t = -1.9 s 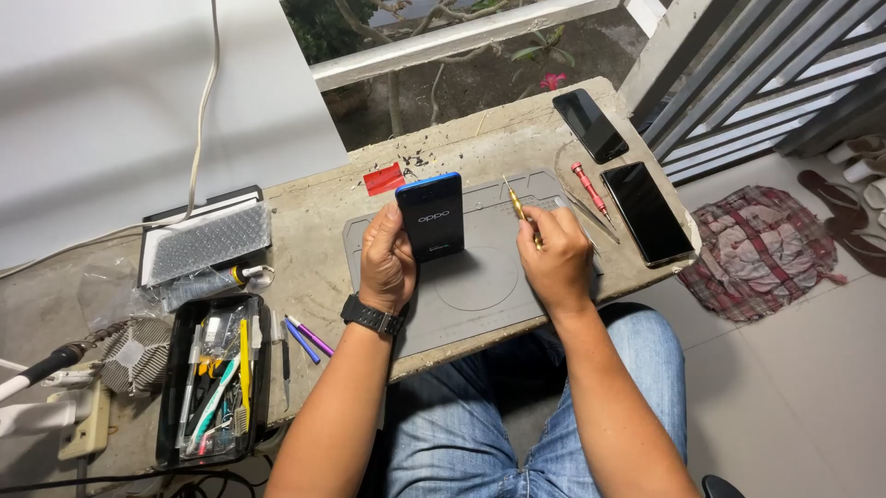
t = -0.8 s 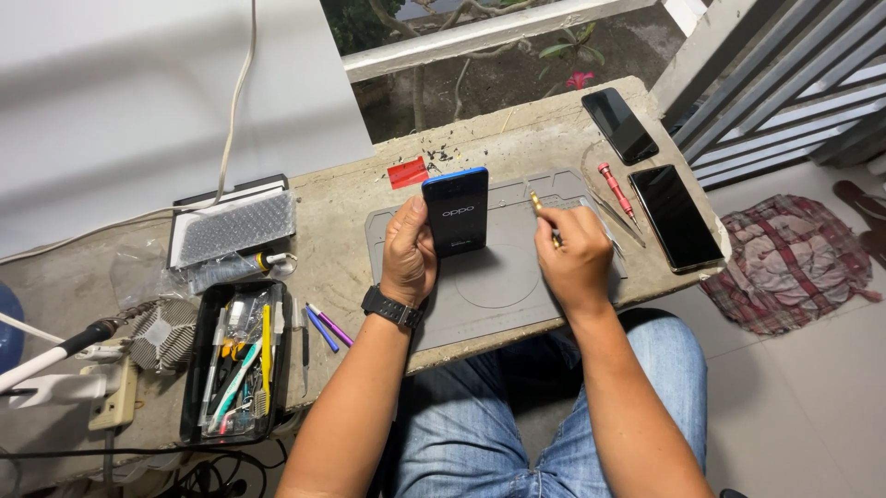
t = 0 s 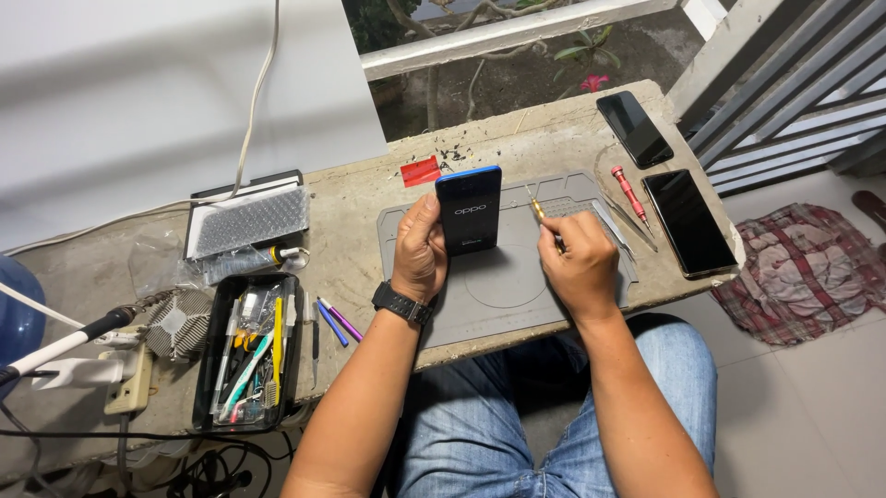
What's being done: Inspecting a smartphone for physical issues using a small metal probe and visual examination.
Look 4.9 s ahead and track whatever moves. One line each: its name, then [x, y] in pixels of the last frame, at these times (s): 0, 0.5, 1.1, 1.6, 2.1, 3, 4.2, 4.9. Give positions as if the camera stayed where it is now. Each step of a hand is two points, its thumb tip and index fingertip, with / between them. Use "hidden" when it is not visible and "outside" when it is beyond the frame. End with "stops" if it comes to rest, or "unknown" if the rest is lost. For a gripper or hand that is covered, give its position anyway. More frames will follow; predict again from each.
gold precision screwdriver: [543, 219] [540, 228] [547, 231] [554, 228] [542, 231] [535, 229] [536, 236] [536, 236]
right hand: [549, 228]/[545, 227] [546, 237]/[545, 237] [539, 236]/[545, 218] [551, 229]/[550, 219] [542, 235]/[542, 226] [535, 236]/[537, 226] [469, 259]/[463, 218] [467, 272]/[457, 249]

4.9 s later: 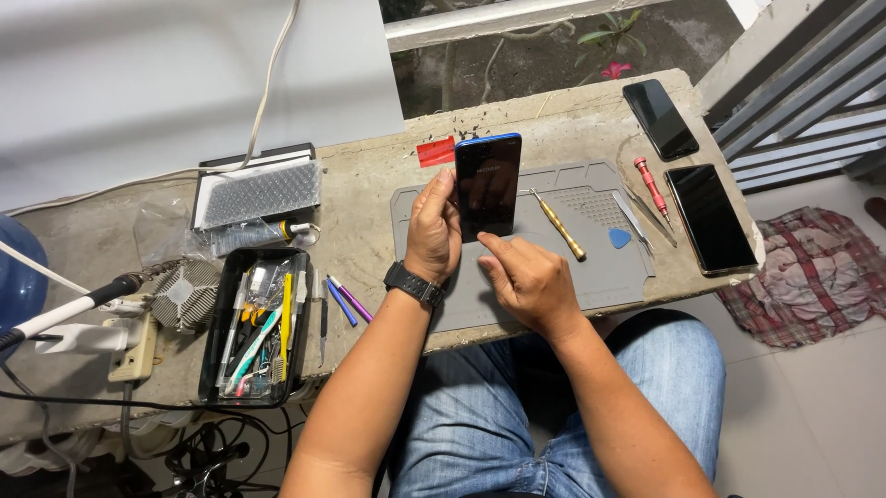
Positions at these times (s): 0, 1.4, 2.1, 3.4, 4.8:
left hand: [445, 168]/[471, 164] [445, 170]/[470, 159] [447, 172]/[468, 161] [448, 183]/[461, 183] [448, 170]/[470, 161]
right hand: [484, 260]/[475, 236] [508, 242]/[498, 205] [509, 243]/[498, 209] [476, 263]/[469, 263] [531, 230]/[518, 211]

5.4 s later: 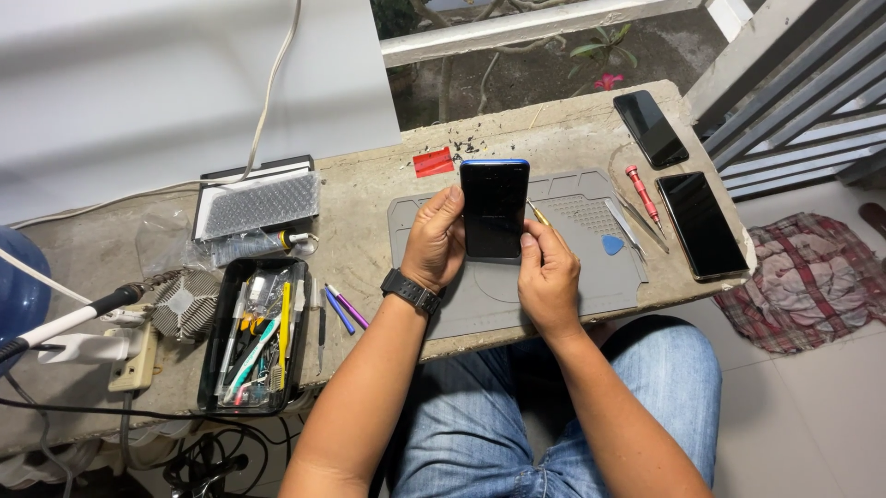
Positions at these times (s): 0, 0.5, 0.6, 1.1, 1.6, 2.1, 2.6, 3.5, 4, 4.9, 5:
right hand: [532, 235]/[519, 224] [537, 231]/[525, 224] [536, 231]/[524, 224] [534, 232]/[522, 223] [533, 232]/[520, 224] [532, 232]/[519, 224] [530, 231]/[517, 224] [530, 232]/[515, 225] [530, 231]/[517, 223] [462, 256]/[476, 213] [467, 254]/[483, 211]

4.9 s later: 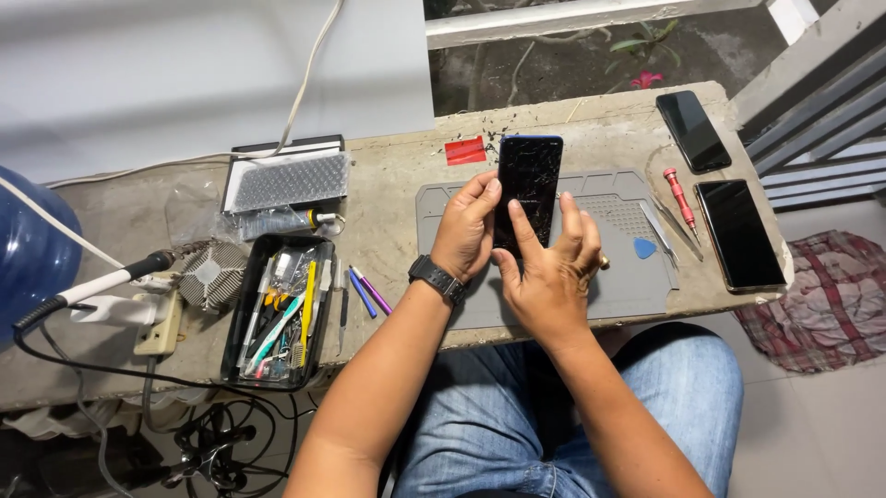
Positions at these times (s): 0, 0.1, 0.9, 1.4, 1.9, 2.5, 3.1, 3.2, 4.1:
gold precision screwdriver: [602, 260] [602, 260] [602, 260] [602, 260] [602, 260] [586, 229] [599, 225] stops
left hand: [493, 181]/[503, 172] [491, 180]/[502, 171] [488, 184]/[498, 173] [484, 176]/[496, 166] [480, 176]/[492, 165] [474, 178]/[487, 169] [476, 178]/[489, 169] stops
right hand: [495, 249]/[512, 206] [500, 246]/[520, 204] [491, 249]/[512, 205] [566, 231]/[567, 219] [560, 228]/[570, 219] [587, 240]/[589, 228] [598, 236]/[601, 225] [598, 236]/[602, 224] [599, 236]/[603, 233]

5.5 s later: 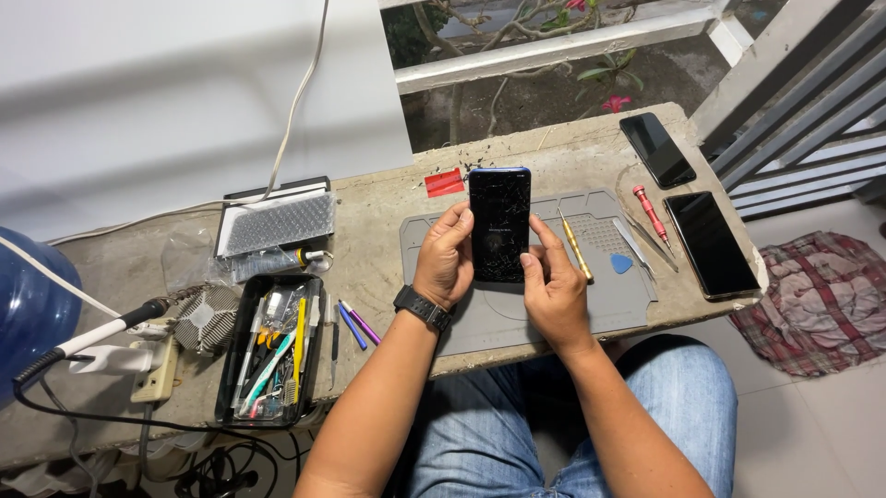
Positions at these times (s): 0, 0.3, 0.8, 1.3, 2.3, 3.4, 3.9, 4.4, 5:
blue-edged smartphone with cracked screen: [500, 225] [501, 225] [501, 224] [504, 225] [503, 227] [530, 231] stops
left hand: [468, 210]/[480, 201] [468, 210]/[480, 201] [468, 212]/[480, 202] [472, 211]/[485, 201] [470, 211]/[482, 199] [499, 235]/[508, 219] [505, 244]/[514, 225] [493, 236]/[509, 219] [494, 238]/[508, 221]
right hand: [532, 255]/[533, 218] [533, 254]/[534, 218] [534, 254]/[535, 217] [536, 252]/[538, 216] [537, 252]/[536, 218] [491, 274]/[568, 213] [500, 267]/[568, 216] stops

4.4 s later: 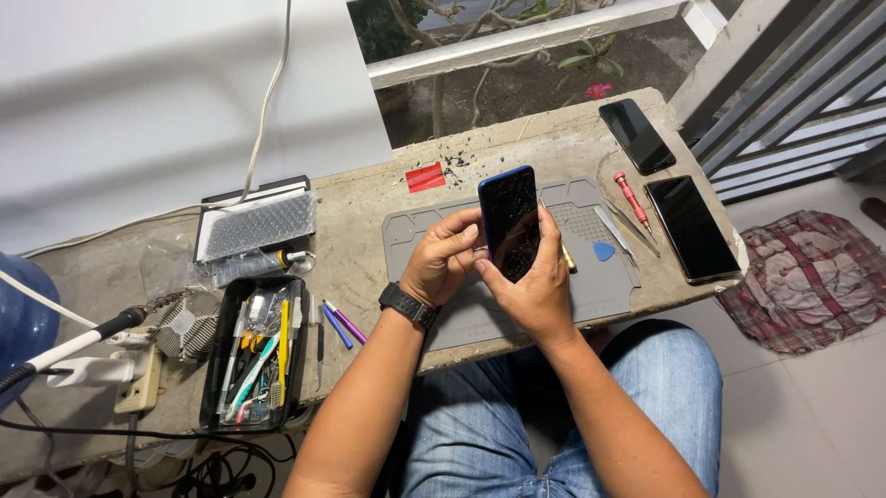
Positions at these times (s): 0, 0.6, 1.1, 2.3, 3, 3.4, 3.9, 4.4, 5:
left hand: [476, 230]/[491, 212] [477, 232]/[490, 214] [475, 228]/[494, 214] [496, 247]/[499, 212] [490, 241]/[494, 211] stops

